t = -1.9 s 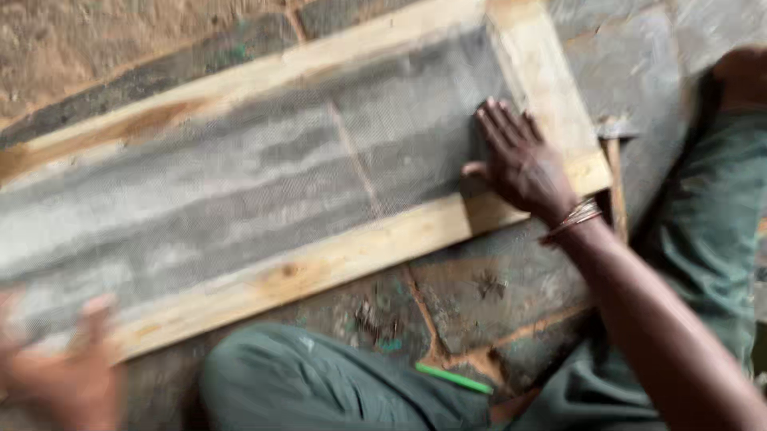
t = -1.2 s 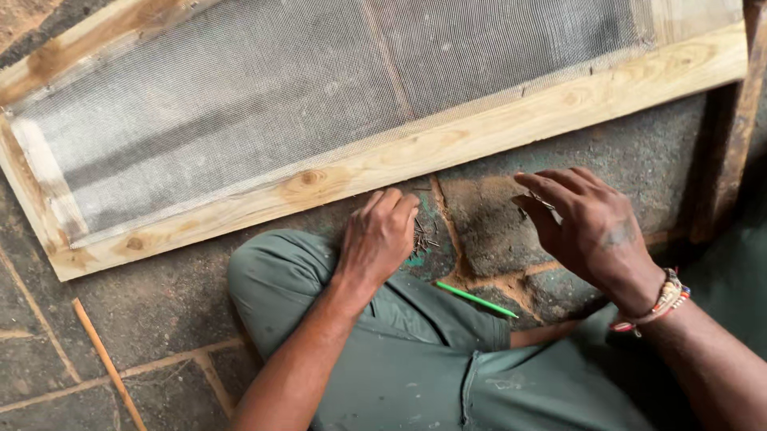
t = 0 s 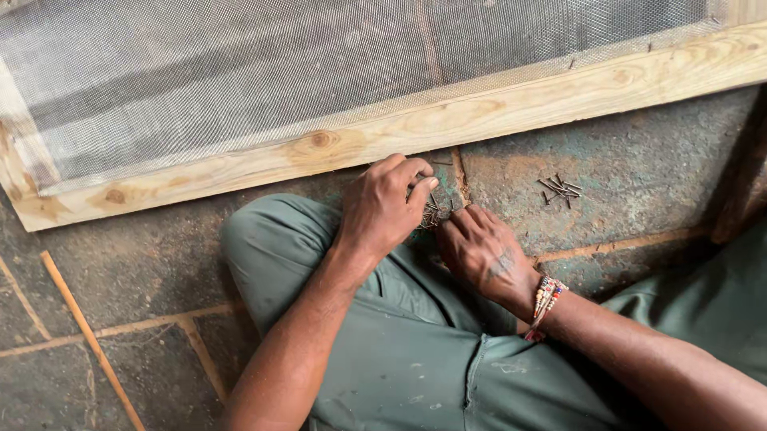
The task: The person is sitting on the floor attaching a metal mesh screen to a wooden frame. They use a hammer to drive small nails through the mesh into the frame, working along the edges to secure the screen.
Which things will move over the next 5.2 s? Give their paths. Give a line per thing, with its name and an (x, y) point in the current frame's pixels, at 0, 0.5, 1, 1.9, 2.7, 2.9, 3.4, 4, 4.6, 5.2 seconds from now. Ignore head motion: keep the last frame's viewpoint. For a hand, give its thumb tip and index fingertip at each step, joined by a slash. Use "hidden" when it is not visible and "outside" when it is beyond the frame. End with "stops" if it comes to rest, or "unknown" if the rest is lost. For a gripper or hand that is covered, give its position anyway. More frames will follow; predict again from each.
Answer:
small metal nail: hidden hidden hidden hidden hidden hidden (407, 225) (457, 223) (464, 223) (454, 218)
left hand: (432, 182)/(427, 173) (445, 216)/(456, 200) (445, 117)/(450, 110) (556, 199)/(564, 168) (427, 190)/(429, 183) (408, 224)/(408, 217) (407, 225)/(402, 222) (447, 227)/(448, 225) (457, 230)/(459, 218) (443, 222)/(455, 202)
right hand: (444, 247)/(447, 237) (468, 212)/(461, 215) (760, 86)/outside (706, 116)/outside (696, 96)/(763, 49) (701, 96)/(745, 53) (698, 103)/(742, 47) (469, 234)/(465, 220) (475, 237)/(472, 226) (539, 178)/(549, 152)

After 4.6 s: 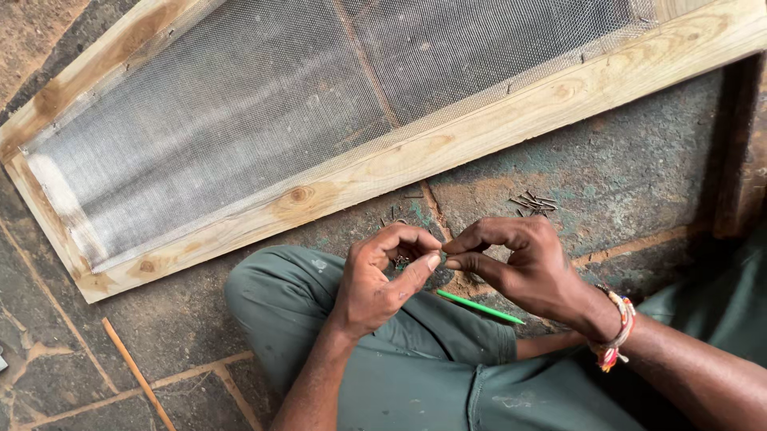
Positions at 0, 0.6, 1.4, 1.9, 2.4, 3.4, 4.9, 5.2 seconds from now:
green-handled pincers: hidden hidden outside (737, 367) (574, 336) (586, 388) (598, 414) outside
small metal nail: (442, 251) (432, 248) (471, 279) (505, 307) (565, 377) outside outside outside
left hand: (435, 260)/(436, 248) (421, 253)/(431, 231) (380, 194)/(375, 193) (489, 306)/(494, 293) (551, 388)/(540, 370) outside outside outside
right hand: (457, 263)/(452, 253) (508, 197)/(512, 171) outside outside (548, 381)/(535, 342) (542, 384)/(558, 367) (552, 378)/(576, 352) (563, 398)/(586, 371)

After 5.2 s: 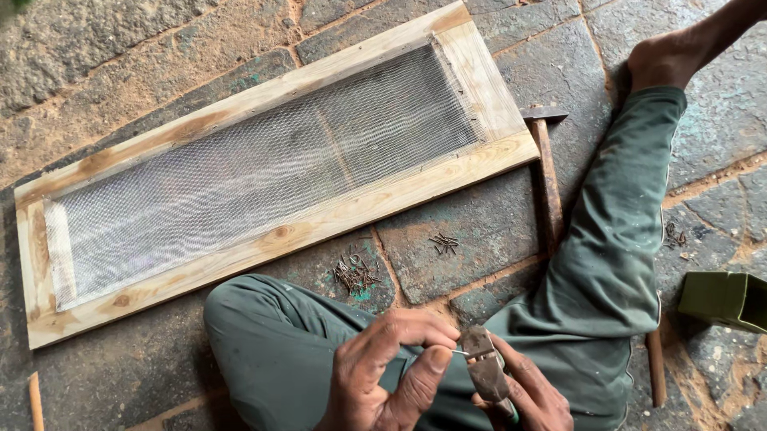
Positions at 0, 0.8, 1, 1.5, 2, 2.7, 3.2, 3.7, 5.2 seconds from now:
wooden-handled hammer: (549, 177) (549, 177) (549, 177) (549, 177) (549, 177) (545, 165) (551, 167) (428, 156) (413, 177)
green-handled pincers: (494, 389) (489, 382) (483, 371) (511, 287) (496, 230) (475, 225) stops
small metal nail: (461, 352) (463, 351) (451, 336) (422, 304) (355, 190) (369, 196) (370, 198) (373, 200) (381, 193)
left hand: (443, 350)/(441, 343) (449, 357)/(443, 350) (437, 334)/(436, 331) (410, 310)/(410, 311) (352, 189)/(354, 190) (365, 196)/(363, 205) (365, 200)/(364, 206) (366, 201)/(366, 206) (377, 192)/(375, 197)
right hand: (470, 389)/(479, 355) (485, 388)/(500, 381) (465, 395)/(478, 387) (496, 310)/(497, 318) (498, 263)/(521, 249) (555, 198)/(582, 184) (569, 180)/(578, 180) (483, 209)/(492, 176) (451, 227)/(456, 201)

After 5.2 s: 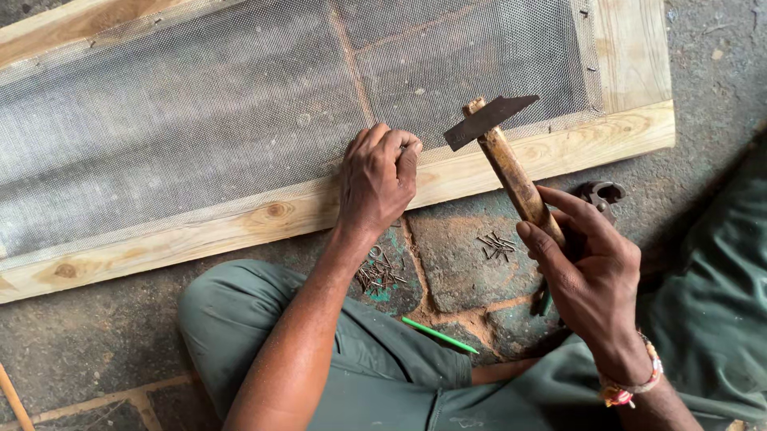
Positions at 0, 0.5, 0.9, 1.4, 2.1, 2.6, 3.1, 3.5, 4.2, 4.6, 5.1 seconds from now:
wooden-handled hammer: (527, 198) (522, 199) (522, 190) (530, 125) (522, 98) (540, 134) (519, 191) (517, 212) (527, 212) (492, 181) (498, 184)
left hand: (416, 145)/(410, 150) (415, 149)/(410, 156) (415, 148)/(409, 155) (420, 149)/(412, 158) (417, 152)/(412, 159) (419, 150)/(411, 142) (418, 153)/(414, 156) (415, 153)/(411, 155) (401, 149)/(396, 140) (364, 135)/(337, 106) (369, 135)/(342, 105)
right hand: (525, 230)/(538, 192) (521, 229)/(538, 191) (519, 201)/(531, 168) (523, 133)/(514, 112) (512, 105)/(500, 72) (544, 146)/(543, 108) (514, 191)/(521, 161) (512, 198)/(514, 175) (522, 204)/(538, 172) (515, 182)/(510, 144) (534, 182)/(521, 153)

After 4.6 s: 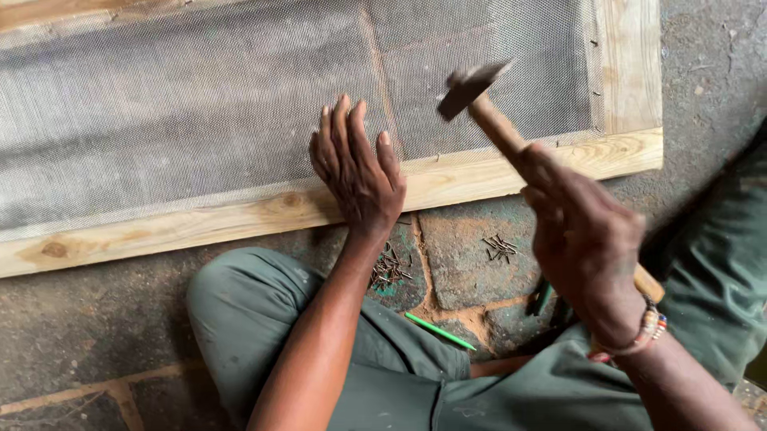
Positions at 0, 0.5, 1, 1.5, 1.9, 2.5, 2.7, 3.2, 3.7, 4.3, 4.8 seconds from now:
wooden-handled hammer: (539, 177) (551, 179) (558, 195) (555, 194) (542, 199) (558, 182) (540, 208) (532, 220) (523, 231) (556, 261) (545, 267)
left hand: (382, 134)/(359, 104) (388, 135)/(364, 104) (390, 134)/(366, 104) (393, 133)/(370, 104) (389, 133)/(369, 107) (393, 135)/(373, 106) (394, 136)/(374, 107) (392, 132)/(371, 105) (392, 129)/(370, 100) (380, 231)/(380, 227) (392, 230)/(389, 231)
right hand: (528, 188)/(527, 152) (547, 188)/(540, 160) (548, 193)/(541, 164) (540, 194)/(539, 162) (538, 173)/(534, 151) (548, 179)/(538, 149) (544, 197)/(531, 174) (530, 212)/(519, 191) (523, 226)/(510, 199) (535, 253)/(545, 220) (518, 257)/(526, 225)

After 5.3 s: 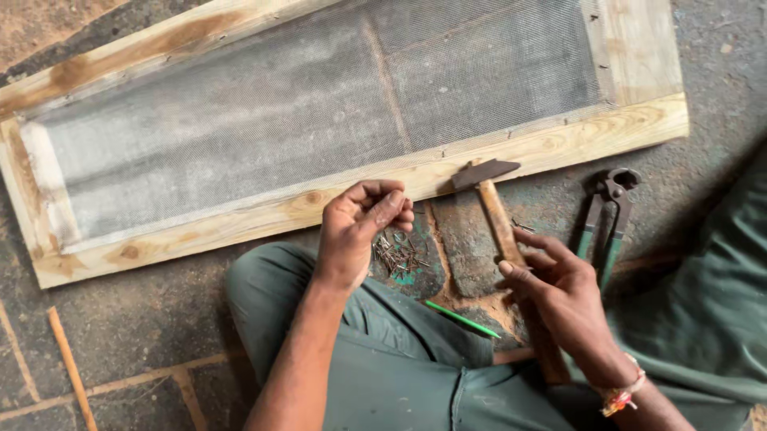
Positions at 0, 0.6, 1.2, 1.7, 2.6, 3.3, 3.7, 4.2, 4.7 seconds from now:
green-handled pincers: (604, 227) (604, 227) (636, 272) (500, 311) (501, 321) (498, 339) (504, 335) (500, 338) (498, 340)
small metal nail: (404, 195) (449, 219) (448, 212) (470, 255) (483, 268) (481, 281) (485, 280) (481, 284) (478, 285)
left hand: (393, 200)/(401, 190) (434, 226)/(437, 217) (440, 223)/(439, 213) (457, 261)/(449, 252) (471, 280)/(461, 269) (469, 292)/(457, 282) (473, 298)/(462, 280) (471, 301)/(456, 287) (469, 303)/(455, 288)
right hand: (513, 265)/(516, 236) (599, 237)/(629, 234) (616, 307)/(611, 287) (488, 355)/(484, 330) (483, 348)/(492, 323) (484, 358)/(505, 335) (485, 362)/(490, 341) (477, 361)/(485, 336) (478, 357)/(488, 342)

